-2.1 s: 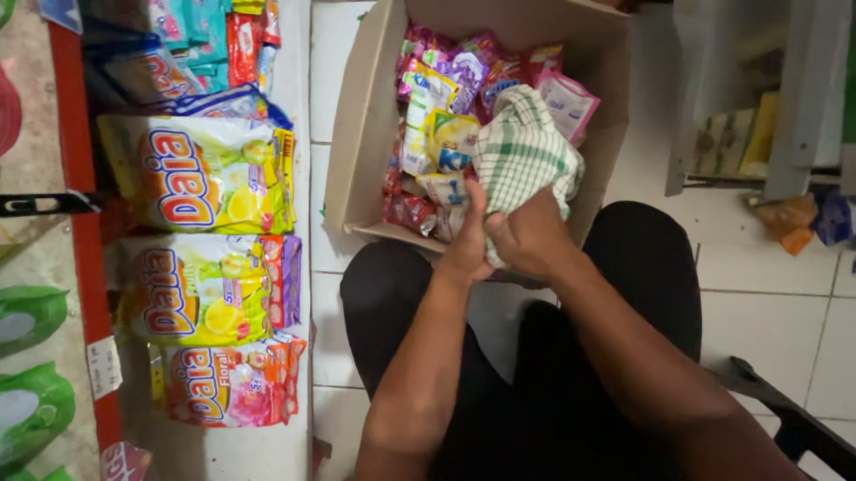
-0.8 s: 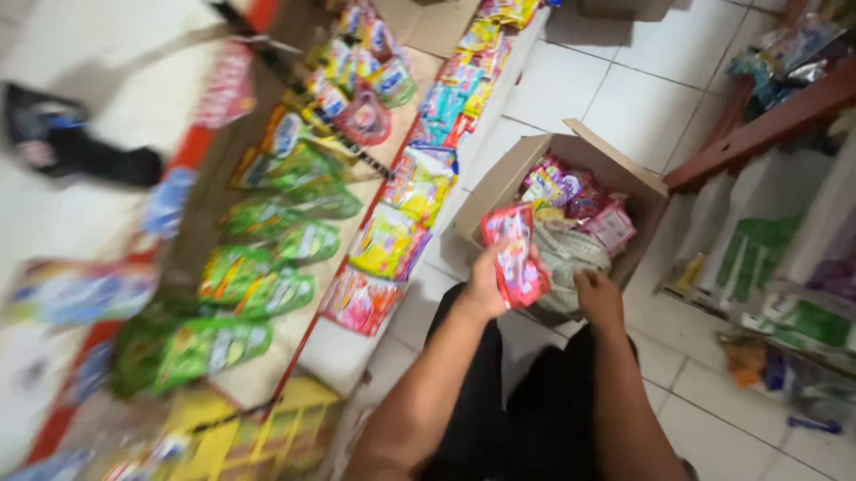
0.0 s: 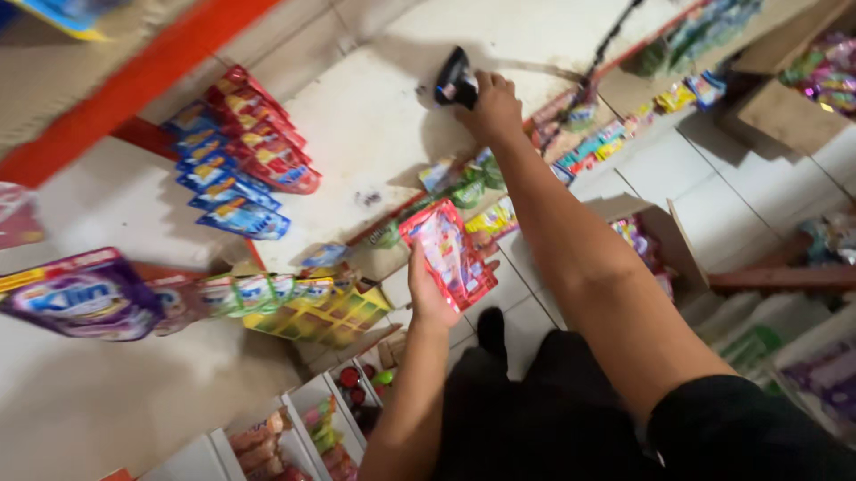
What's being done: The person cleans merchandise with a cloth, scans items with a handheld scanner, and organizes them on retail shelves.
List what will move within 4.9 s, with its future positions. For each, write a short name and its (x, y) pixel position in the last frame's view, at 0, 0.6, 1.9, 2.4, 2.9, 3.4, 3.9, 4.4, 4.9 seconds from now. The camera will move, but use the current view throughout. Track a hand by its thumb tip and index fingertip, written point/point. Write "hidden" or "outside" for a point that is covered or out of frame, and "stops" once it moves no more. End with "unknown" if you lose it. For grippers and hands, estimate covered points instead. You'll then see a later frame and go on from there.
black handheld barcode scanner: (459, 83) (534, 170) (596, 270) (580, 188) (466, 82) (454, 78) (463, 89) stops
red Klin detergent pouch: (449, 254) (438, 236) (462, 205) (433, 251) (381, 271) (321, 204) (306, 187) stops
left hand: (417, 241)/(464, 226) (392, 229)/(439, 199) (427, 205)/(473, 167) (385, 269)/(433, 229) (351, 266)/(366, 249) (289, 215)/(295, 203) (273, 196)/(291, 186) (293, 205)/(281, 200) (333, 212)/(315, 196)
right hand: (459, 114)/(479, 76) (542, 209)/(529, 194) (599, 301)/(591, 293) (594, 216)/(579, 220) (469, 114)/(479, 80) (452, 110)/(471, 74) (313, 180)/(314, 180) (309, 178)/(303, 182) (357, 204)/(350, 191)

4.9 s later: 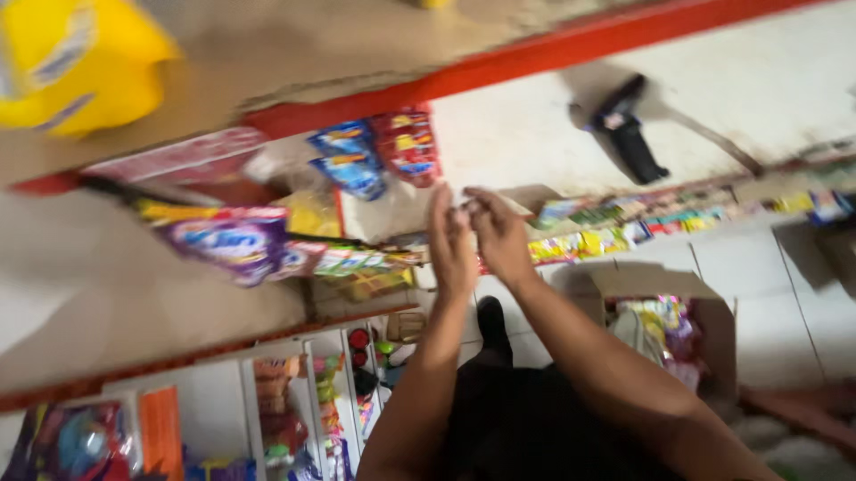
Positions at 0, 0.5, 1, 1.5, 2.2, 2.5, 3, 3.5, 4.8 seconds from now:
green checked cloth: (634, 334) (634, 334) (634, 334) (634, 334) (648, 378) (677, 387) (683, 404) (696, 407) (666, 350)
red Klin detergent pouch: hidden hidden hidden (661, 315) (661, 315) (661, 315) (643, 308) (693, 339) hidden
left hand: (459, 214)/(441, 186) (671, 300)/(681, 302) (726, 420)/(728, 448) (636, 342)/(636, 349) (649, 381)/(645, 377) (655, 347)/(662, 347) (628, 319)/(622, 311) (666, 332)/(664, 330) (673, 326)/(691, 346)
right hand: (477, 209)/(472, 191) (674, 368)/(688, 332) (716, 442)/(698, 434) (648, 360)/(656, 363) (683, 395)/(687, 398) (718, 421)/(718, 417) (709, 432)/(713, 427) (712, 412)/(719, 407) (641, 344)/(671, 338)

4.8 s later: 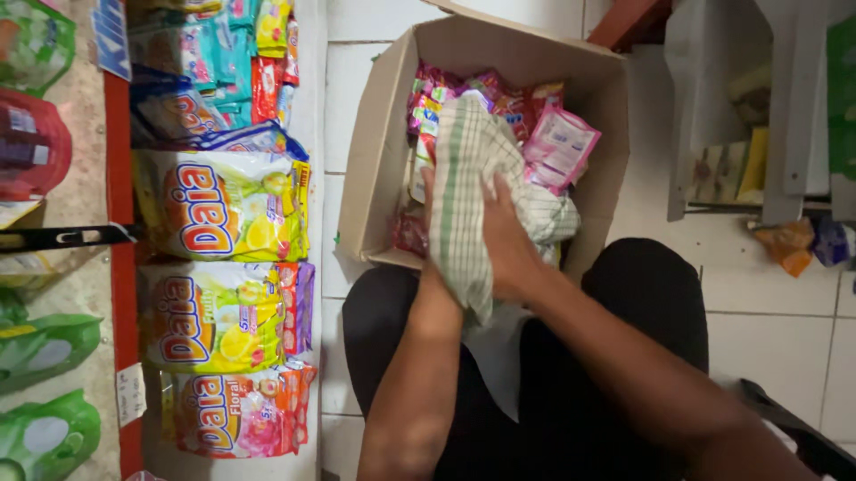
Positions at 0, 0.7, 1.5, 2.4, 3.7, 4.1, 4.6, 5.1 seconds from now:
green checked cloth: (479, 194) (478, 205) (510, 193) (536, 219) (535, 177) (566, 173) (464, 196) (469, 204)
red Klin detergent pouch: hidden hidden (477, 160) (514, 205) (456, 189) (422, 185) (449, 134) (413, 159)
left hand: (424, 163)/(478, 137) (425, 190)/(477, 156) (480, 174)/(504, 153) (545, 237)/(547, 234) (449, 164)/(458, 151) (412, 159)/(419, 138) (448, 168)/(467, 145) (415, 159)/(431, 145)
right hand: (451, 248)/(450, 179) (460, 230)/(469, 171) (487, 188)/(520, 134) (525, 152)/(521, 144) (553, 155)/(511, 144) (593, 157)/(554, 126) (478, 225)/(453, 165) (477, 254)/(455, 233)

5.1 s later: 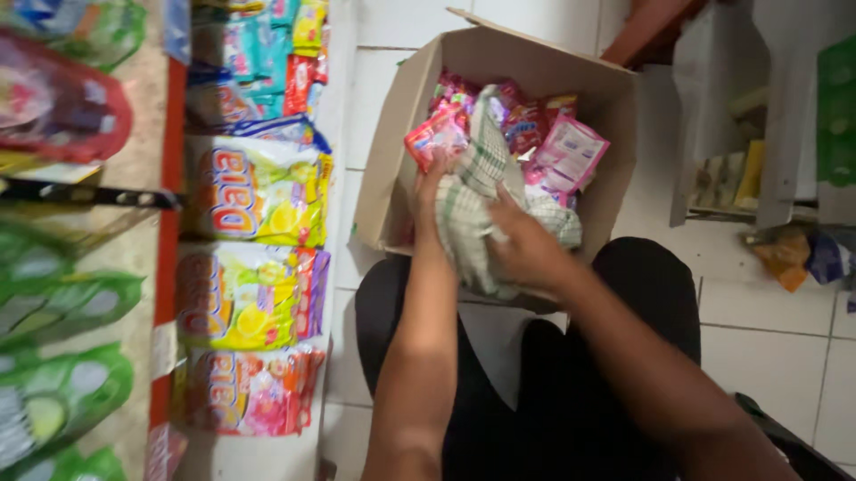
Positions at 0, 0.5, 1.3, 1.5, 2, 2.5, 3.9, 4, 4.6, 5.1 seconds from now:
green checked cloth: (481, 194) (543, 190) stops
red Klin detergent pouch: (439, 140) (433, 236) hidden hidden hidden hidden hidden hidden hidden hidden
left hand: (436, 145)/(451, 135) (406, 249)/(425, 190) unknown
right hand: (489, 236)/(469, 215) (553, 235)/(518, 208) unknown

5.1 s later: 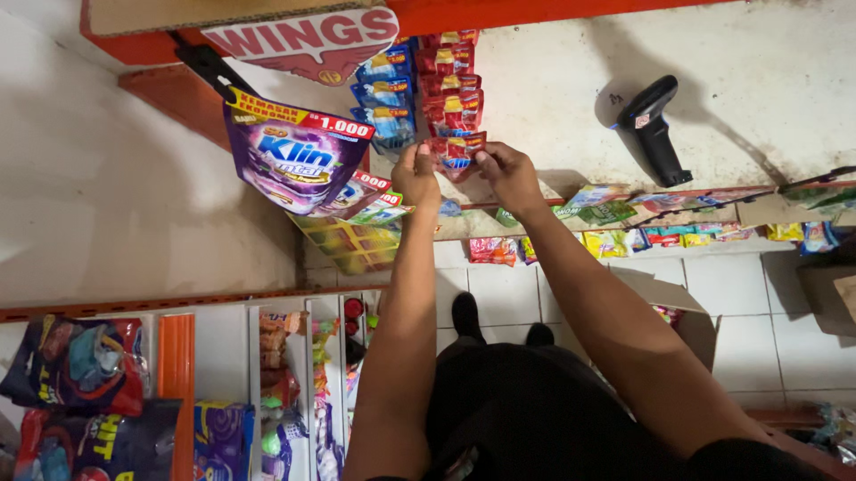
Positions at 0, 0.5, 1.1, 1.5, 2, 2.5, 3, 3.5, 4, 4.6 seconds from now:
green checked cloth: (636, 374) (636, 374) (636, 374) (636, 374) (636, 374) (638, 377) (645, 372) (670, 379) (663, 361) (664, 366)
red Klin detergent pouch: hidden hidden hidden (600, 316) (600, 316) (600, 316) (598, 308) (645, 329) (680, 340) (663, 336)
left hand: (424, 144)/(430, 143) (424, 142)/(423, 133) (531, 265)/(525, 281) (628, 347)/(616, 351) (619, 362)/(616, 358) (598, 340)/(595, 339) (593, 323)/(589, 320) (628, 323)/(640, 314) (651, 342)/(671, 330) (652, 331)/(657, 337)
right hand: (479, 154)/(473, 151) (475, 151)/(473, 140) (537, 288)/(533, 287) (632, 406)/(623, 402) (628, 401)/(622, 401) (614, 362)/(620, 364) (667, 380)/(663, 378) (699, 396)/(697, 392) (656, 358)/(660, 354) (677, 377)/(681, 374)

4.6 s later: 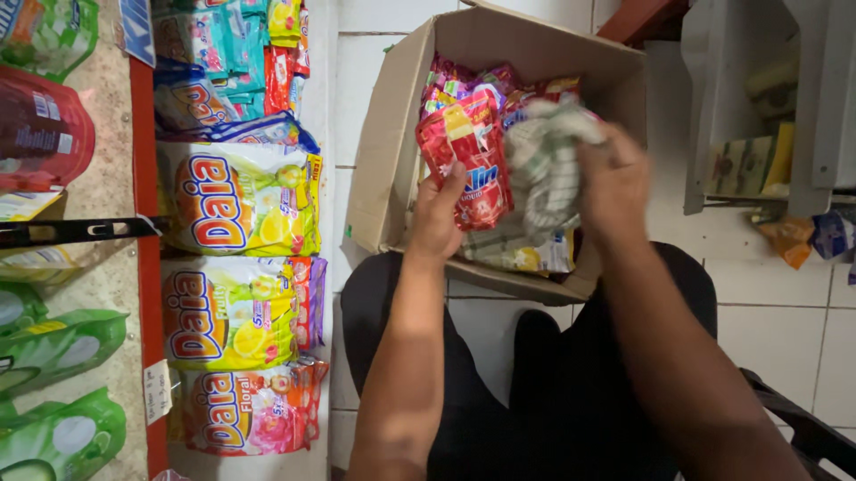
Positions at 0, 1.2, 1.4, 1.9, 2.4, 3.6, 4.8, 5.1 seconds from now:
green checked cloth: (546, 167) (511, 172) (522, 169) (526, 184) (505, 182) (521, 177) (517, 187) (528, 142)
red Klin detergent pouch: (467, 160) (464, 140) (459, 140) (449, 169) (445, 141) (468, 148) (510, 238) (511, 210)
left hand: (456, 172)/(473, 158) (416, 154)/(469, 139) (409, 164)/(457, 133) (452, 162)/(465, 143) (430, 153)/(472, 149) (424, 163)/(483, 145) (521, 244)/(535, 229) (523, 228)/(533, 212)
right hand: (579, 144)/(572, 129) (455, 234)/(468, 190) (468, 203)/(477, 158) (479, 195)/(477, 206) (461, 240)/(467, 213) (470, 218)/(477, 164) (497, 151)/(508, 175) (584, 80)/(546, 131)

